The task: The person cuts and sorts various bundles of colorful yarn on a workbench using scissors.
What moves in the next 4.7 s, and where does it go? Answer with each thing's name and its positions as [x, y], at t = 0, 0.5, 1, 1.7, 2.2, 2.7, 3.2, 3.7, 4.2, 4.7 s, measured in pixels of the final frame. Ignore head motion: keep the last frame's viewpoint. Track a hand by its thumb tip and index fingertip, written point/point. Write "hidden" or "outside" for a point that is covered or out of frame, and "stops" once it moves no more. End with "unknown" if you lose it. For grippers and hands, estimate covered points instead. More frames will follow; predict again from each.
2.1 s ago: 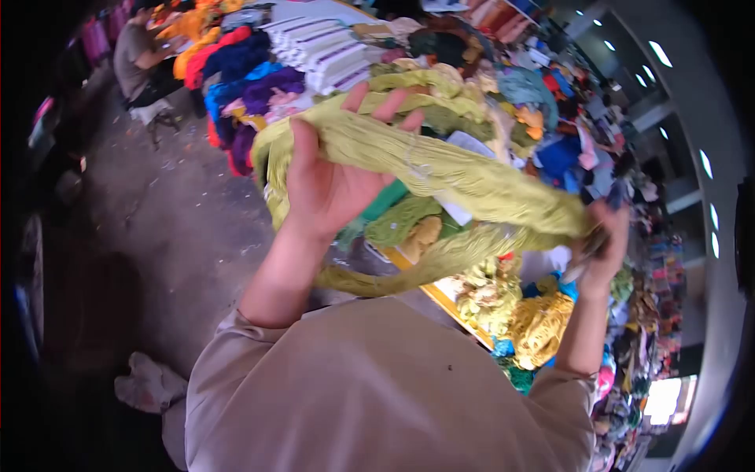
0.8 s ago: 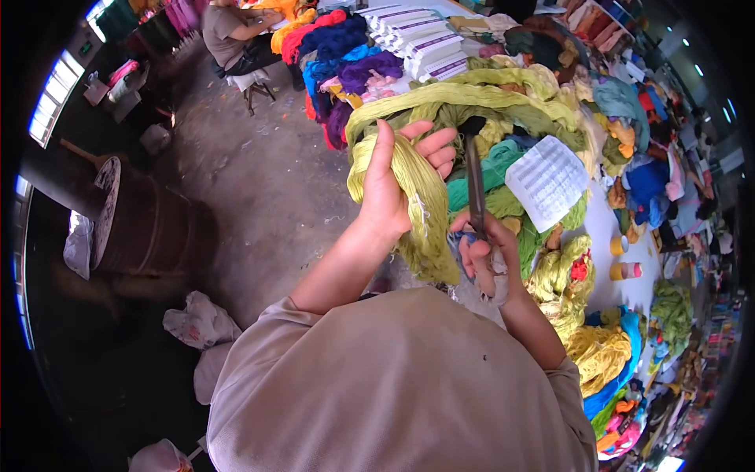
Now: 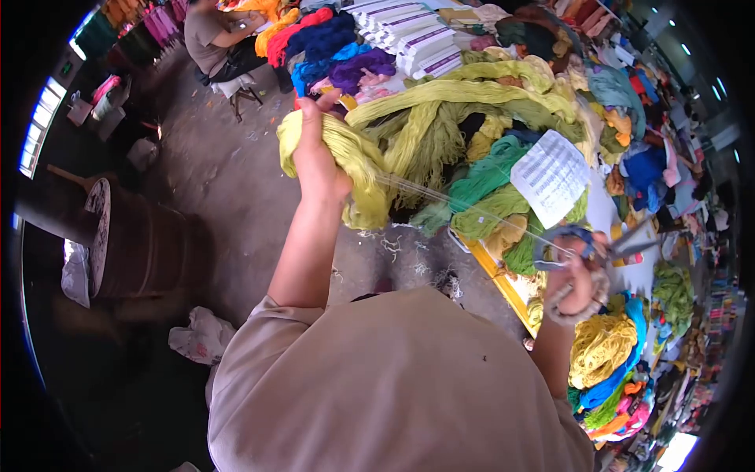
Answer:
large metal scissors: [596, 260] [491, 200] [487, 198] [428, 228] [448, 202] [517, 265] [520, 205] [429, 227] [423, 212] [445, 217]
yellow-green yarn skein with white ties: [348, 159] [406, 186] [363, 165] [372, 163] [408, 198] [379, 178] [398, 181] [372, 167] [373, 181] [384, 187]
left hand: [306, 103]/[338, 96] [471, 222]/[463, 120] [277, 138]/[351, 88] [322, 129]/[395, 117] [361, 134]/[437, 140] [432, 188]/[446, 135] [383, 193]/[387, 115] [308, 132]/[390, 111] [344, 142]/[414, 138] [331, 146]/[398, 134]
right hand: [577, 261]/[598, 233] [444, 236]/[479, 162] [472, 212]/[469, 180] [425, 239]/[412, 232] [437, 204]/[439, 171] [492, 272]/[508, 244] [477, 222]/[508, 167] [434, 235]/[416, 232] [419, 234]/[409, 221] [452, 245]/[423, 226]

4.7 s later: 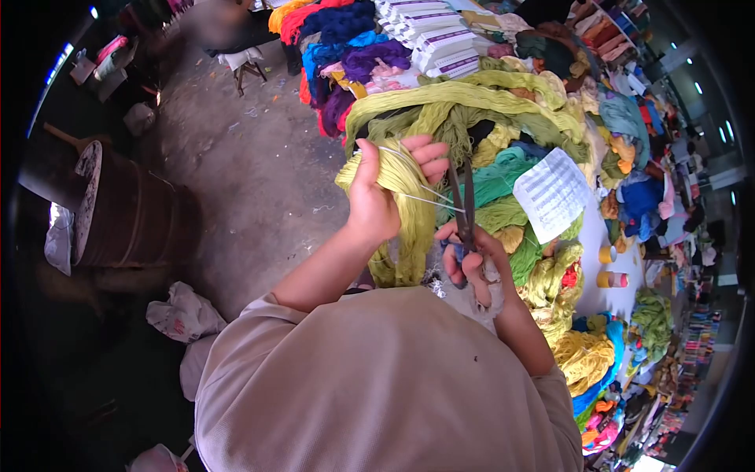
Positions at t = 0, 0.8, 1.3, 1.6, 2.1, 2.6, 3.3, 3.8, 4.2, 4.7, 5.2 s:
large metal scissors: [467, 230] [446, 196] [518, 265] [505, 219] [473, 214] [459, 187] [522, 165] [439, 119] [408, 220] [432, 212] [437, 210]
yellow-green yarn skein with white ties: [403, 189] [414, 205] [390, 177] [418, 187] [384, 146] [393, 140] [400, 132] [389, 144] [388, 127] [400, 164] [398, 187]
left hand: [354, 137]/[424, 135] [385, 154]/[443, 172] [427, 197]/[445, 126] [466, 226]/[493, 161] [324, 107]/[396, 89] [340, 98]/[405, 86] [394, 132]/[396, 78] [432, 157]/[435, 129] [371, 77]/[377, 79] [397, 151]/[412, 174] [406, 182]/[418, 210]
right hand: [476, 261]/[439, 234] [444, 197]/[446, 173] [498, 269]/[509, 243] [493, 206]/[501, 174] [474, 202]/[454, 193] [430, 176]/[448, 152] [480, 167]/[502, 143] [439, 142]/[442, 109] [433, 202]/[383, 223] [434, 228]/[413, 221] [434, 229]/[414, 232]

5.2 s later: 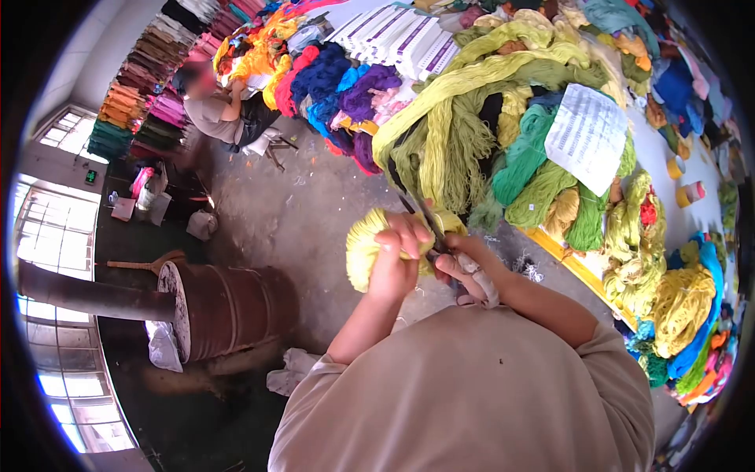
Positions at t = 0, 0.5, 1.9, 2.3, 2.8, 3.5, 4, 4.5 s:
large metal scissors: [436, 236] [432, 247] [487, 230] [441, 274] [443, 266] [471, 259] [472, 260] [446, 255]
yellow-green yarn skein with white ties: [375, 242] [364, 239] [371, 234] [375, 241] [390, 238] [441, 229] [445, 240] [444, 256]
left hand: [373, 238]/[410, 249] [365, 226]/[395, 233] [306, 219]/[347, 175] [313, 212]/[345, 181] [415, 210]/[423, 199] [469, 230]/[462, 205] [489, 256]/[489, 239] [501, 269]/[508, 251]
right hand: [434, 260]/[428, 263] [430, 264]/[430, 273] [484, 232]/[467, 224] [445, 273]/[430, 281] [438, 288]/[445, 275] [476, 276]/[473, 277] [476, 274]/[477, 275] [452, 280]/[445, 266]

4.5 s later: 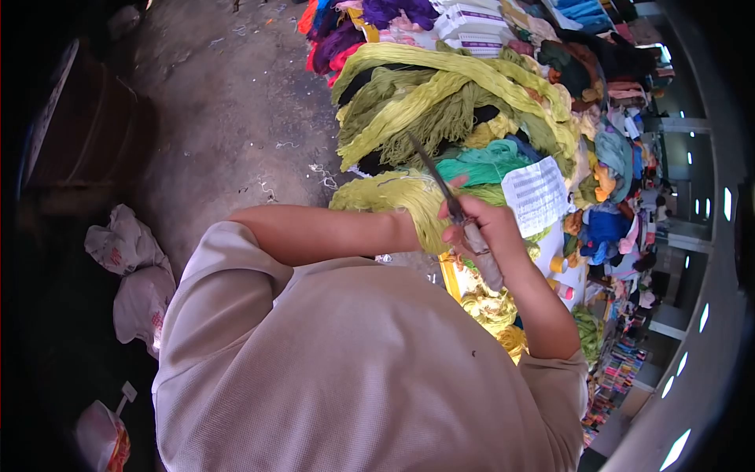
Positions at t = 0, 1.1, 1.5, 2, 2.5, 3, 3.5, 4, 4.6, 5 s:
large metal scissors: [454, 208] [477, 216] [446, 251] [511, 232] [540, 291] [490, 201] [453, 179] [503, 206] [540, 157] [573, 114]
yellow-green yarn skein with white ties: [401, 198] [406, 176] [365, 165] [480, 205] [495, 167] [546, 102] [497, 111] [538, 98] stops
left hand: [455, 246]/[464, 234] [418, 128]/[436, 137] [342, 75]/[352, 94] [511, 268]/[529, 194] [445, 5]/[444, 23] [594, 51]/[577, 56] [463, 138]/[465, 137] [555, 110]/[557, 113] [585, 106]/[582, 104] [586, 106]/[584, 101]
right hand: [443, 234]/[444, 216] [449, 224]/[466, 192] [445, 252]/[439, 239] [486, 265]/[512, 200] [522, 299]/[529, 276] [487, 181]/[497, 184] [448, 165]/[461, 172] [495, 190]/[507, 201] [535, 144]/[542, 148] [584, 119]/[569, 109]

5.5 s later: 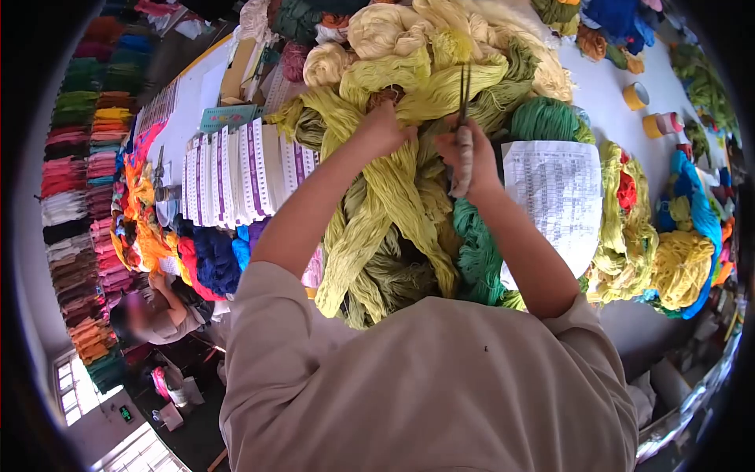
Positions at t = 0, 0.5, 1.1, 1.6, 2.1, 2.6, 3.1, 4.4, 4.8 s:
large metal scissors: [462, 124] [439, 117] [454, 104] [424, 106] [431, 109] [448, 121] [435, 111] [615, 371] [629, 346]
long yellow-green yarn skein: [395, 159] [394, 156] [391, 167] [413, 145] [407, 140] [408, 138] [417, 144] [403, 111] [403, 111]
left hand: [408, 132]/[393, 110] [403, 116]/[409, 120] [384, 148]/[373, 123] [422, 159]/[397, 130] [413, 165]/[403, 137] [415, 164]/[400, 141] [416, 172]/[402, 149] [549, 278]/[561, 260] [625, 258]/[639, 248]
right hand: [446, 136]/[448, 122] [415, 133]/[432, 105] [435, 116]/[438, 100] [430, 117]/[424, 93] [437, 129]/[431, 106] [443, 136]/[451, 112] [450, 126]/[440, 101] [609, 374]/[617, 371] [626, 350]/[631, 343]

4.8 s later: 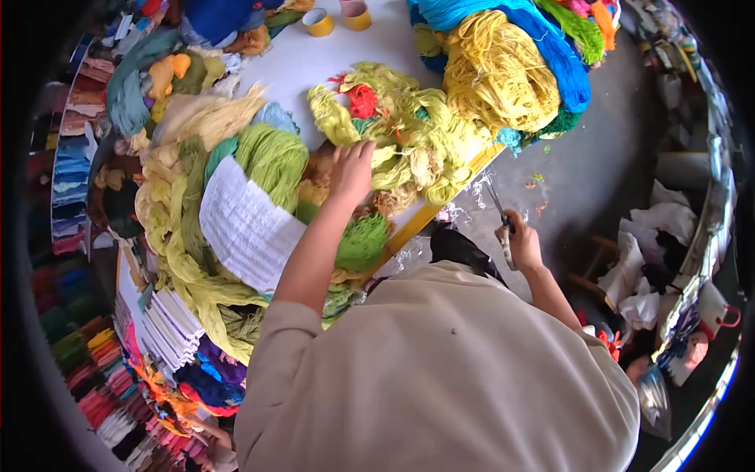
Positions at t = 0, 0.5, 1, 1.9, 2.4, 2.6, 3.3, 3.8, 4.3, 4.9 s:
large metal scissors: [505, 221] [537, 197] [530, 203] [540, 212] [547, 218] [534, 203] hidden hidden [429, 189] [374, 146]
loose yellow-green yarn bundle: [407, 127] [392, 109] [407, 111] [422, 120] [421, 97] [287, 56] [136, 403] [200, 387] [229, 298] [202, 301]
left hand: [368, 165]/[372, 141] [303, 82]/[306, 56] [341, 103]/[341, 61] [433, 142]/[461, 138] [401, 110]/[399, 94] [247, 77]/[252, 57] [139, 460]/[117, 432] [175, 405]/[170, 386] [224, 328]/[223, 327] [243, 299]/[214, 303]
right hand: [503, 229]/[507, 214] [534, 201]/[537, 190] [528, 211]/[532, 197] [539, 217]/[543, 208] [547, 223]/[548, 213] [535, 208]/[534, 197] [488, 183]/[480, 170] [447, 207]/[440, 193] [425, 176]/[421, 172] [366, 141]/[364, 122]

